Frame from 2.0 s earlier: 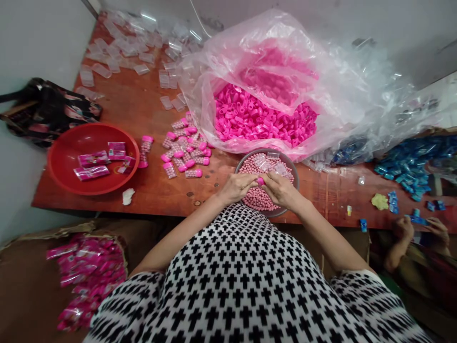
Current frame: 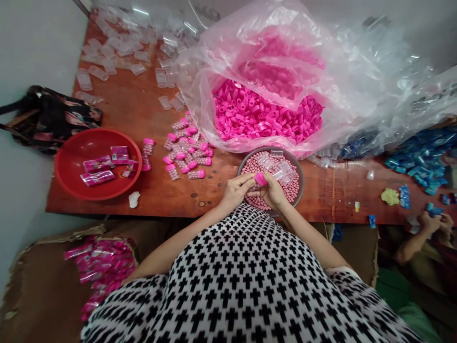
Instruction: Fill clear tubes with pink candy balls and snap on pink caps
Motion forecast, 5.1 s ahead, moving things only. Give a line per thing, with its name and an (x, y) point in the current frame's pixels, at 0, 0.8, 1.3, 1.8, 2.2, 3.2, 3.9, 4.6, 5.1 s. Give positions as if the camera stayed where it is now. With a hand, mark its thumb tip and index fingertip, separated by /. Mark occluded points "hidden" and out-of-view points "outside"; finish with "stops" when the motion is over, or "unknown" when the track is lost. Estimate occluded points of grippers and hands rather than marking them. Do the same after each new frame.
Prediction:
clear plastic tube: (255, 185) (243, 183) (204, 165) (235, 168) stops
pink cap: (260, 179) (247, 179) (241, 170) (236, 162) stops
clear plastic tube: hidden hidden (262, 160) (263, 191) (258, 188) (257, 180) (252, 162) (262, 178) (257, 171)
pink cap: hidden hidden hidden hidden hidden hidden (309, 130) (269, 177) (267, 168)
left hand: (255, 180)/(258, 176) (247, 180)/(248, 176) (212, 161)/(209, 152) (246, 183)/(249, 179) (255, 190)/(257, 181) (259, 181)/(261, 178) (249, 151)/(262, 159) (265, 182)/(269, 176) (260, 171)/(262, 164)
right hand: (261, 173)/(254, 179) (249, 175)/(243, 179) (262, 160)/(260, 158) (263, 195)/(261, 195) (257, 194)/(260, 188) (277, 169)/(274, 170) (307, 132)/(308, 128) (270, 182)/(262, 174) (281, 178)/(277, 165)

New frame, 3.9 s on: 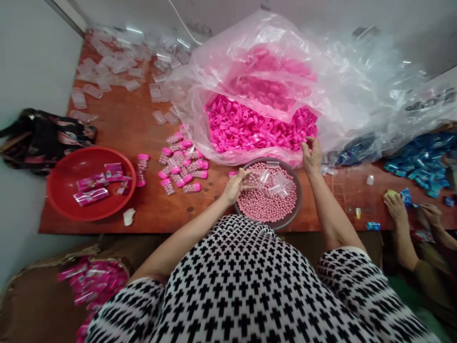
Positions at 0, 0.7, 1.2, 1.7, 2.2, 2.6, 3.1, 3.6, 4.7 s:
clear plastic tube: (247, 177) (257, 194) (253, 187) (260, 198) (241, 187) hidden hidden hidden hidden
pink cap: (305, 141) (264, 194) (263, 185) (266, 195) (247, 182) hidden hidden hidden hidden
clear plastic tube: hidden hidden hidden hidden (276, 165) (272, 164) (264, 181) (247, 197) (259, 199)
left hand: (243, 168)/(258, 173) (262, 198)/(265, 191) (255, 188)/(258, 180) (261, 200)/(264, 193) (241, 187)/(244, 180) (225, 181)/(226, 173) (261, 188)/(262, 178) (250, 197)/(251, 193) (258, 200)/(260, 200)
right hand: (303, 143)/(304, 138) (266, 200)/(258, 191) (277, 196)/(273, 181) (269, 195)/(260, 196) (263, 185)/(251, 188) (277, 168)/(276, 163) (269, 179)/(273, 175) (269, 207)/(267, 207) (259, 206)/(259, 202)

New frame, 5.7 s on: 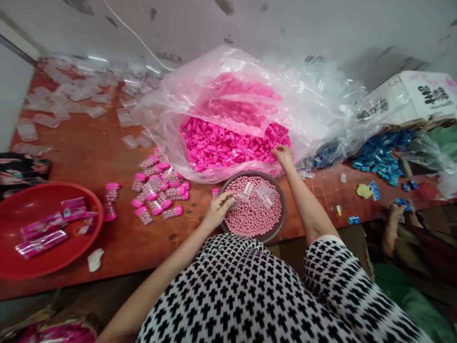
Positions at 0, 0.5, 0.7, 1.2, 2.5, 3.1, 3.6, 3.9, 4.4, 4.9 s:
clear plastic tube: (233, 198) (244, 193) (242, 195) (241, 197) (241, 211) (230, 202) (237, 219) (229, 213) (203, 197) (206, 200)
pink cap: (275, 152) (258, 186) (255, 191) (254, 196) (248, 207) (241, 196) (243, 213) (233, 205) (195, 195) (199, 200)
clear plastic tube: hidden hidden hidden hidden hidden hidden hidden hidden (247, 198) (248, 213)
left hand: (235, 200)/(238, 194) (246, 196)/(247, 188) (244, 201)/(245, 192) (242, 205)/(244, 194) (244, 222)/(248, 219) (231, 212)/(234, 202) (237, 224)/(241, 218) (227, 216)/(231, 210) (209, 207)/(210, 199) (230, 212)/(233, 207)
right hand: (271, 150)/(273, 149) (263, 188)/(260, 176) (258, 196)/(258, 184) (251, 203)/(246, 191) (250, 226)/(241, 213) (252, 215)/(247, 200) (241, 220)/(236, 220) (235, 206)/(225, 212) (245, 201)/(247, 197) (248, 217)/(247, 216)

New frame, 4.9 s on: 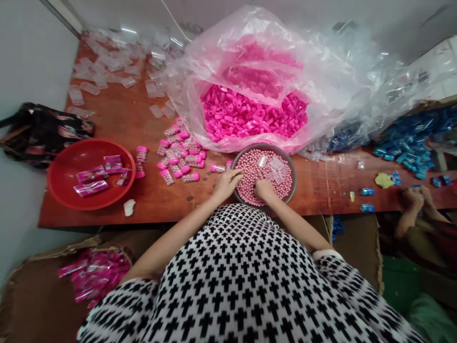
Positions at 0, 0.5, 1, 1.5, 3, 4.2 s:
clear plastic tube: (257, 185) (254, 177) (243, 174) (247, 179) (250, 168) (257, 159)
left hand: (241, 176)/(244, 172) (250, 178)/(254, 174) (246, 175)/(246, 170) (245, 179)/(246, 172) (251, 168)/(254, 166) (258, 157)/(257, 156)
right hand: (257, 188)/(256, 187) (253, 182)/(254, 175) (258, 189)/(257, 185) (248, 185)/(248, 181) (276, 155)/(275, 153) (267, 166)/(268, 162)

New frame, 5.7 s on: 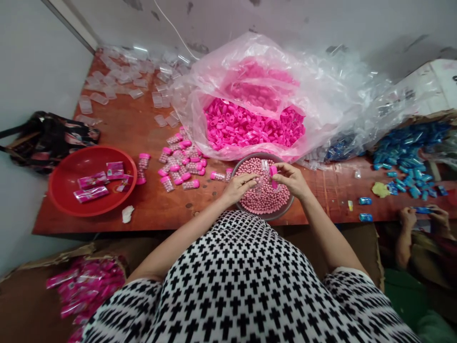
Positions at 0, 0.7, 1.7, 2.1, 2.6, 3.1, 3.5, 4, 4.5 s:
clear plastic tube: (255, 180) (252, 185) (247, 190) (229, 182) (222, 164) stops
pink cap: (273, 174) (259, 183) (253, 187) (235, 178) (216, 161) stops
clear plastic tube: hidden hidden hidden (265, 164) (266, 171) (249, 172) (243, 176) (243, 175) (248, 176)
left hand: (257, 182)/(262, 177) (258, 185)/(261, 185) (251, 188)/(257, 185) (231, 180)/(234, 175) (232, 182)/(234, 175) (245, 180)/(245, 171) (244, 178)/(244, 170) (244, 176)/(245, 173) (246, 180)/(247, 171)
right hand: (272, 177)/(271, 169) (258, 189)/(253, 178) (254, 186)/(249, 186) (248, 178)/(246, 174) (266, 166)/(266, 166) (253, 174)/(251, 172) (255, 171)/(257, 170) (261, 169)/(259, 171) (251, 179)/(252, 175)

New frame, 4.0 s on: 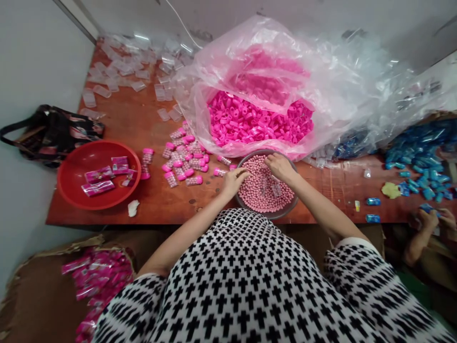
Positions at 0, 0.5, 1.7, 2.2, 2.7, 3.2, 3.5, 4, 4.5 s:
clear plastic tube: (247, 173) (252, 174) (252, 170) (252, 165) (260, 165) (259, 172) (258, 174) (260, 177) (257, 178)
pink cap: hidden hidden (299, 134) (300, 132) (273, 160) (273, 172) (273, 168) (267, 175) (268, 176)
left hand: (249, 174)/(250, 171) (251, 178)/(251, 169) (254, 172)/(254, 168) (255, 166)/(255, 164) (261, 167)/(263, 161) (262, 174)/(262, 171) (261, 175)/(264, 169) (264, 181)/(268, 176) (259, 178)/(262, 173)
right hand: (266, 167)/(264, 169) (256, 177)/(256, 173) (297, 135)/(296, 133) (297, 132)/(300, 132) (278, 155)/(282, 155) (265, 177)/(266, 173) (273, 172)/(270, 162) (268, 182)/(263, 180) (276, 178)/(273, 172)

